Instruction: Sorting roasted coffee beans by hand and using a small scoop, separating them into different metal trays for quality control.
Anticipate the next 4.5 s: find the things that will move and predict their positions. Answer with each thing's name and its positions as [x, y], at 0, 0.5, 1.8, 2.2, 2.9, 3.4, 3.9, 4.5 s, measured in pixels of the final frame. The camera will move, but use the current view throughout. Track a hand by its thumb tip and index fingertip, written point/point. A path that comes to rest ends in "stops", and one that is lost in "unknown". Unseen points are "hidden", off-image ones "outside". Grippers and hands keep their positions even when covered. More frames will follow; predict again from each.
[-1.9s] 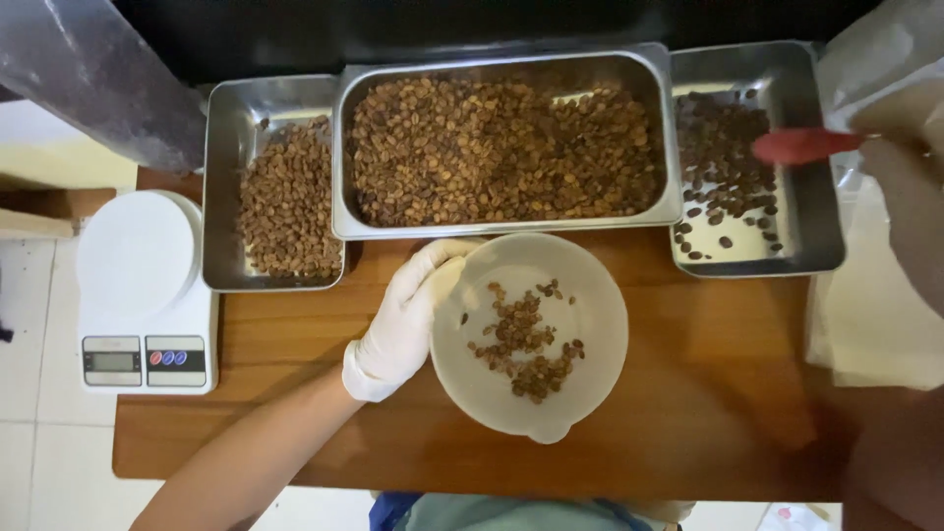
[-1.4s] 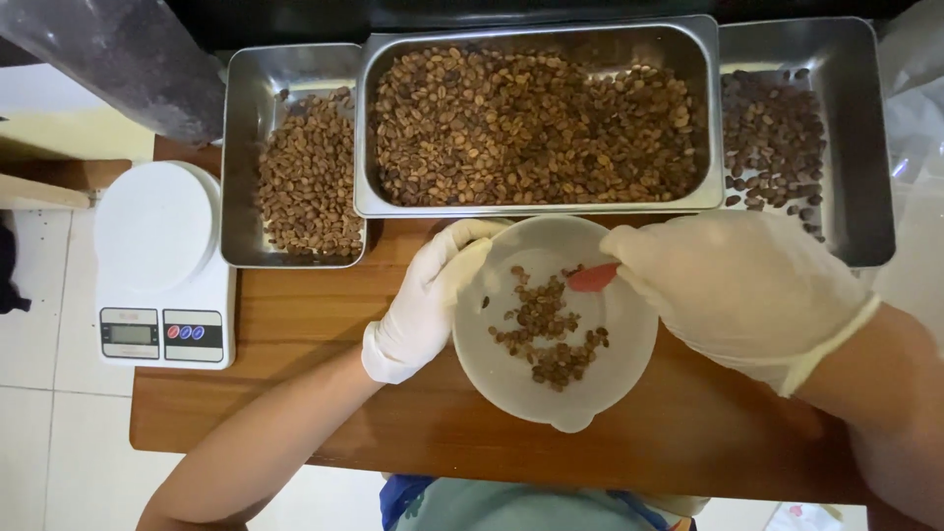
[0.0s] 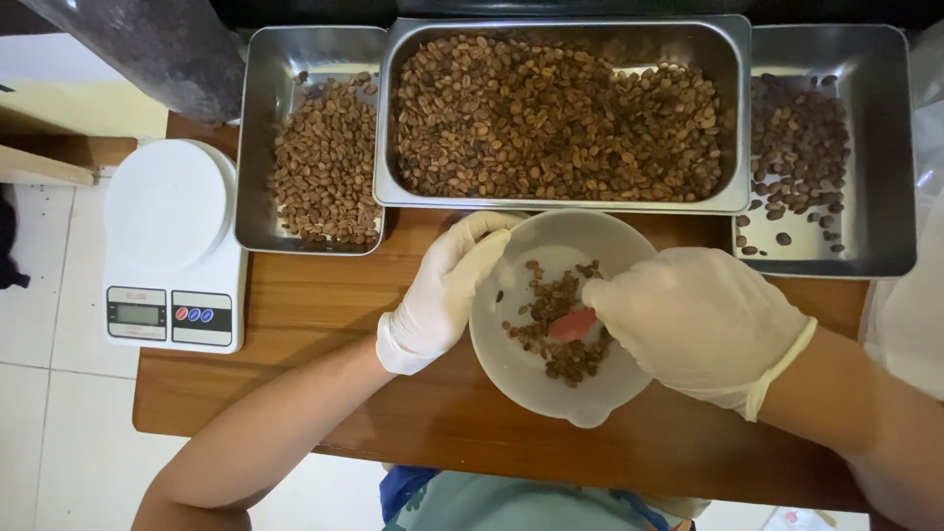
small red plastic scoop: [575, 323] [564, 344] [533, 359] [525, 263] [517, 237] [559, 327] [552, 327] [543, 340]
right hand: [641, 310]/[634, 323] [622, 315]/[614, 326] [571, 331]/[580, 343] [568, 227]/[556, 262] [549, 203]/[566, 234] [608, 310]/[611, 338] [610, 310]/[610, 347] [584, 330]/[595, 355]

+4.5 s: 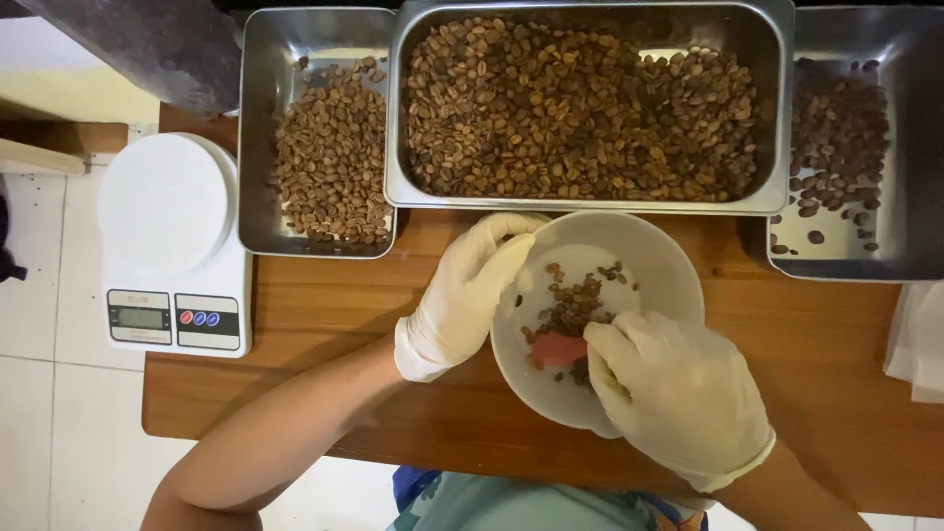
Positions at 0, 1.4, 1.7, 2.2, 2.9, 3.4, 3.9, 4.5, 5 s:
small red plastic scoop: [562, 350] [562, 225] [648, 336] [643, 338] [619, 330] [620, 347] [517, 220] [557, 256] [604, 315]
left hand: [525, 237]/[547, 242] [527, 239]/[549, 238] [532, 240]/[555, 236] [534, 239]/[554, 243] [532, 239]/[552, 242] [533, 242]/[558, 240] [536, 245]/[556, 242] [533, 248]/[559, 244] [539, 245]/[568, 248]
right hand: [605, 340]/[616, 366] [609, 177]/[558, 204] [700, 322]/[696, 334] [677, 332]/[699, 343] [669, 310]/[680, 329] [656, 315]/[672, 342] [574, 194]/[552, 225] [604, 255]/[579, 245] [650, 321]/[625, 318]

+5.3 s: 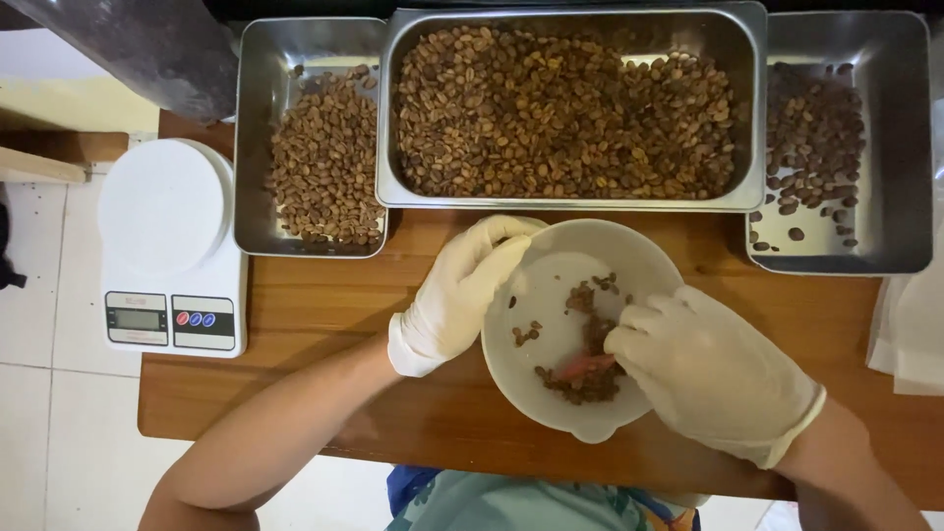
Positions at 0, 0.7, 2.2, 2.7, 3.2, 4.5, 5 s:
small red plastic scoop: [587, 366] [584, 344] [740, 197] [612, 333] [602, 353] [928, 110] [646, 250]
right hand: [625, 353]/[635, 372] [617, 321]/[615, 334] [822, 192]/[793, 196] [641, 304]/[631, 310] [629, 326]/[651, 349] outside [742, 239]/[737, 293]

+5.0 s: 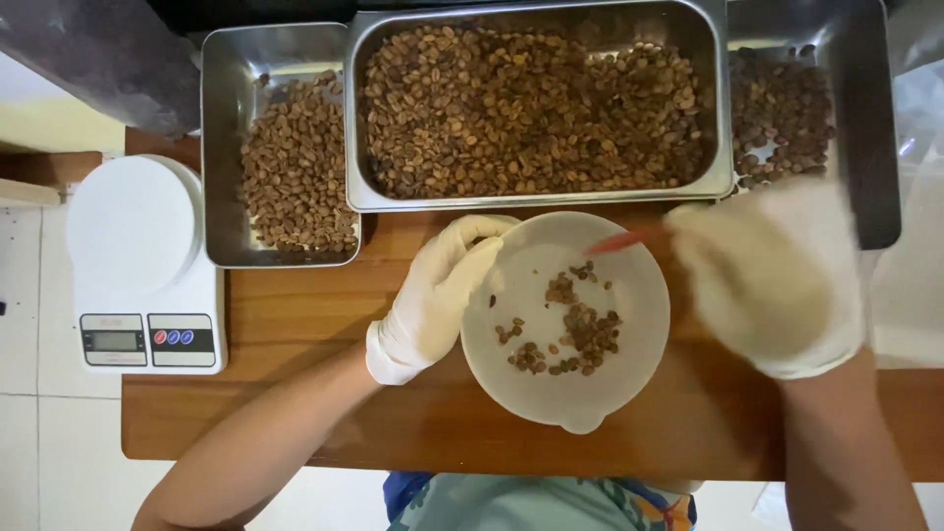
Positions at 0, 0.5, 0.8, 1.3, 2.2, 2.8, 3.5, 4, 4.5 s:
small red plastic scoop: [619, 242] [542, 323] [524, 348] [603, 292] [525, 349] [549, 332] [590, 325] [857, 49] [563, 290]
left hand: [495, 241]/[519, 240] [497, 242]/[523, 241] [496, 243]/[520, 240] [497, 242]/[518, 240] [473, 243]/[493, 229] [480, 245]/[501, 230] [485, 246]/[511, 235] stops
right hand: [712, 225]/[710, 279] [590, 297]/[575, 311] [579, 317]/[560, 333] [654, 281]/[646, 287] [564, 330]/[582, 341] [567, 309]/[606, 329] [637, 292]/[654, 329] outside/[920, 66] [617, 269]/[612, 287]

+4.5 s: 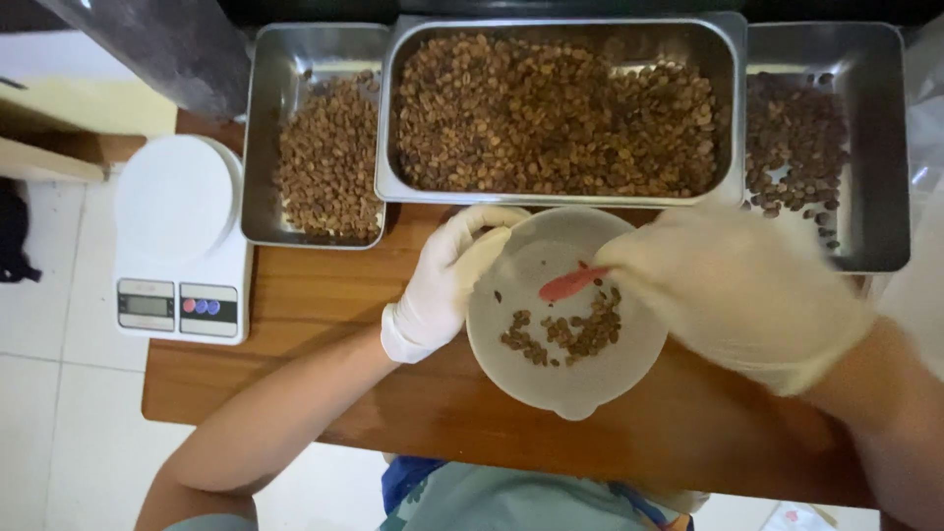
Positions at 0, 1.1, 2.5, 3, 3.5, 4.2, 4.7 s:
small red plastic scoop: [572, 282] [537, 335] [823, 101] [788, 115] [601, 289] [604, 303] [562, 271]
right hand: [626, 264]/[620, 282] [581, 303]/[597, 332] [888, 81]/[873, 81] [772, 176]/[758, 155] [648, 245]/[663, 294] [591, 283]/[646, 298] [603, 223]/[588, 254]

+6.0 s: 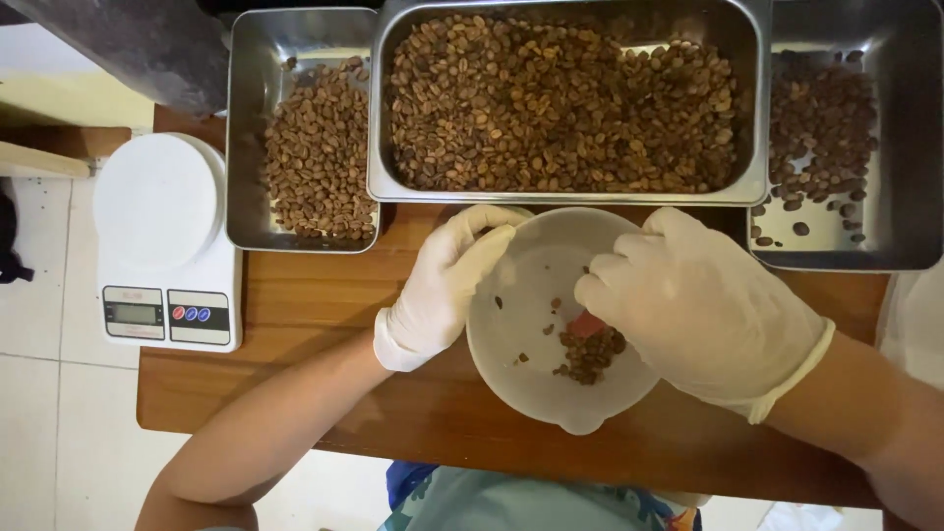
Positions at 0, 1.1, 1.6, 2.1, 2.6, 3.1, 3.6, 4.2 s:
small red plastic scoop: [588, 323] [577, 345] [564, 265] [317, 104] [591, 345] [599, 366] [578, 350] [588, 381]
left hand: [508, 233]/[534, 231] [513, 232]/[536, 229] [524, 239]/[550, 239] [512, 242]/[532, 229] [538, 247]/[555, 235] stops
right hand: [639, 288]/[639, 322] [594, 301]/[600, 332] [603, 212]/[590, 251] [353, 83]/[381, 107] [610, 311]/[630, 329] [610, 329]/[630, 350] [593, 316]/[611, 328] [594, 339]/[610, 364]

